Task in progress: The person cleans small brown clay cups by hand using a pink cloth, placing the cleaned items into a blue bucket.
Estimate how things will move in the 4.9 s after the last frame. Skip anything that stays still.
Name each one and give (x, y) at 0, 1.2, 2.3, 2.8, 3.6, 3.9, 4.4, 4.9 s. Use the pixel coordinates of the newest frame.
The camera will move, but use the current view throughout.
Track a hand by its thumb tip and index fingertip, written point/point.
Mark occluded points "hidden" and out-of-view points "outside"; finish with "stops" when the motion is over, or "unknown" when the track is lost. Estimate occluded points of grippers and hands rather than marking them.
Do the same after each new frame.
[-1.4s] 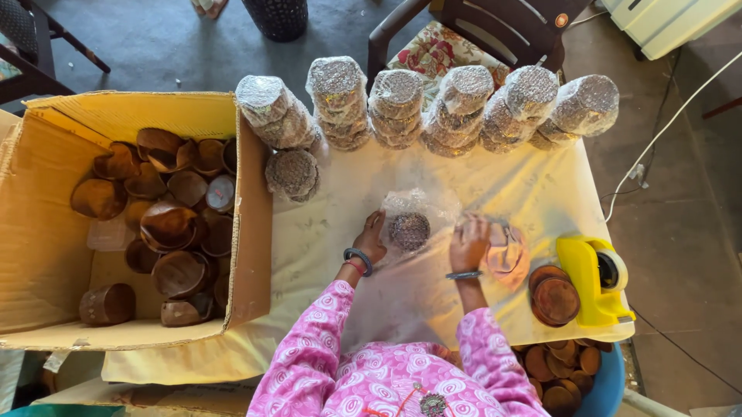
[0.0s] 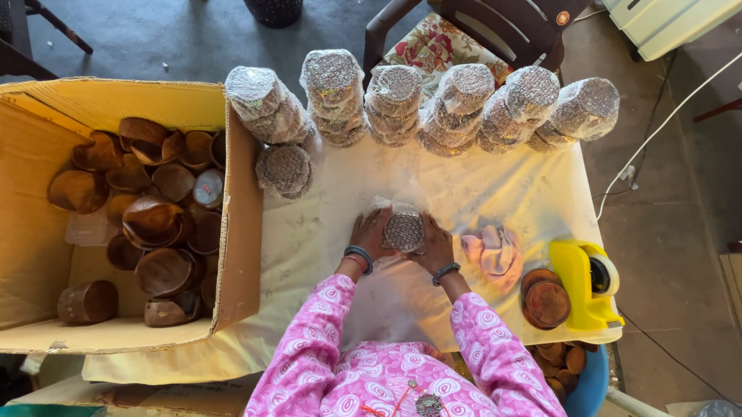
small brown clay cup: (403, 231) (403, 235) (403, 233) (407, 234) (412, 241) (417, 247) (410, 240) (406, 239)
clear bubble wrap sheet: (403, 226) (400, 230) (400, 228) (405, 233) (406, 238) (411, 243) (405, 235) (398, 226)
left hand: (398, 254)/(388, 207) (396, 248)/(388, 212) (410, 253)/(397, 208) (405, 261)/(399, 215) (394, 261)/(396, 211) (402, 265)/(403, 225) (386, 229)/(382, 235) (369, 251)/(366, 244)
right hand: (402, 257)/(424, 211) (440, 258)/(448, 257) (401, 236)/(414, 209) (405, 262)/(420, 211) (413, 267)/(418, 214) (421, 261)/(425, 220) (431, 237)/(424, 245) (467, 262)/(468, 255)

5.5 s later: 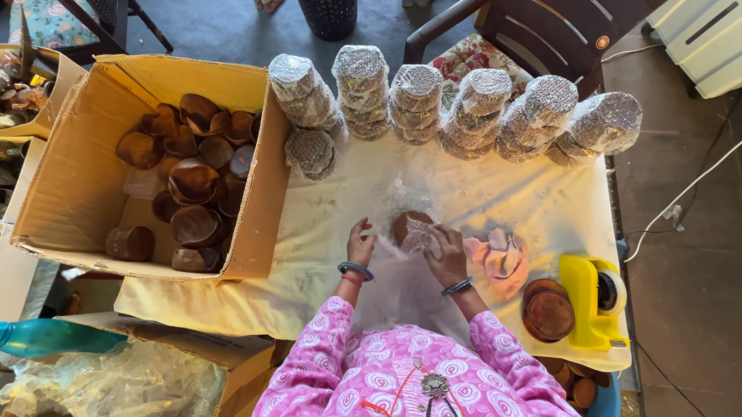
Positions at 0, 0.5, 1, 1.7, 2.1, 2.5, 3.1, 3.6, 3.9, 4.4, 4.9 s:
clear bubble wrap sheet: (412, 228) (409, 229) (411, 223) (413, 223) (412, 224) (412, 222) (410, 216) (413, 220) (409, 216) (405, 214) (416, 216)
left hand: (373, 233)/(367, 217) (389, 250)/(399, 218) (394, 220)/(392, 221) (405, 227)/(400, 219) (391, 220)/(392, 220) (395, 219)/(393, 217) (405, 221)/(403, 216) (396, 219)/(390, 211) (397, 218)/(390, 200) (411, 246)/(396, 220) (414, 241)/(409, 216)
right hand: (424, 248)/(430, 224) (418, 244)/(418, 236) (434, 233)/(436, 230) (421, 231)/(421, 224) (421, 232)/(420, 224) (421, 226)/(420, 223) (417, 225)/(419, 223) (431, 221)/(429, 219) (422, 227)/(422, 220) (420, 222)/(427, 214) (454, 240)/(464, 229)

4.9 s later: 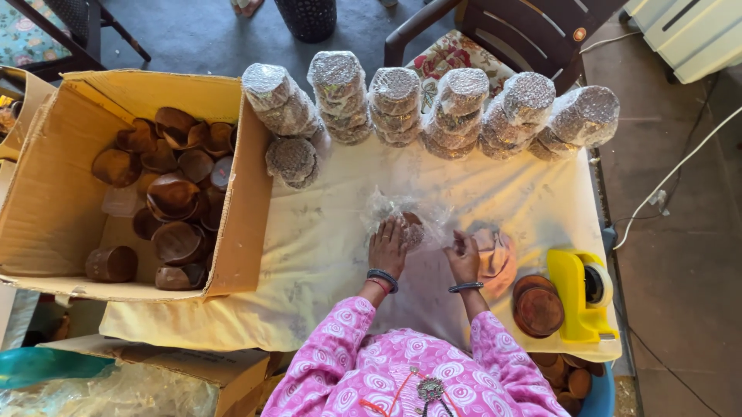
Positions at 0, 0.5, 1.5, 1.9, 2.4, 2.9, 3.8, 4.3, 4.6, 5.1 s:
right hand: (447, 242)/(456, 231) (421, 228)/(422, 220) (448, 208)/(450, 209) (432, 235)/(437, 223) (428, 230)/(427, 225) (416, 237)/(412, 223) (414, 204)/(418, 204) (420, 235)/(420, 209) (416, 227)/(420, 204) (415, 216)/(419, 199)

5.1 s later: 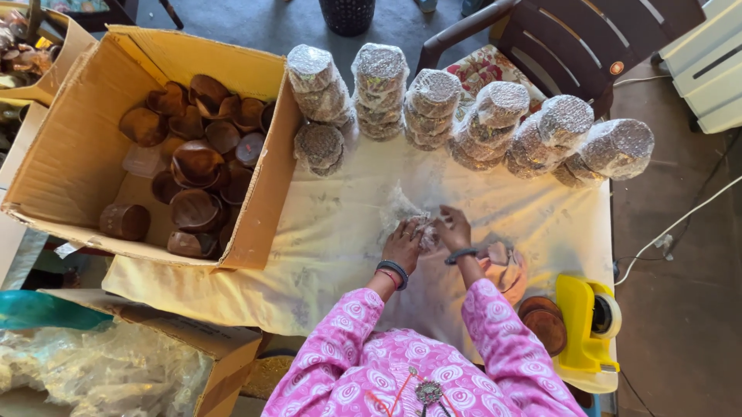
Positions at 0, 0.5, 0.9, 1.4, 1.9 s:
left hand: (418, 249)/(422, 230) (419, 248)/(423, 231) (420, 250)/(423, 232) (410, 236)/(413, 227) (396, 230)/(388, 213)
right hand: (432, 222)/(438, 206) (428, 212)/(426, 208) (430, 244)/(424, 228) (427, 248)/(425, 232) (426, 248)/(426, 235)

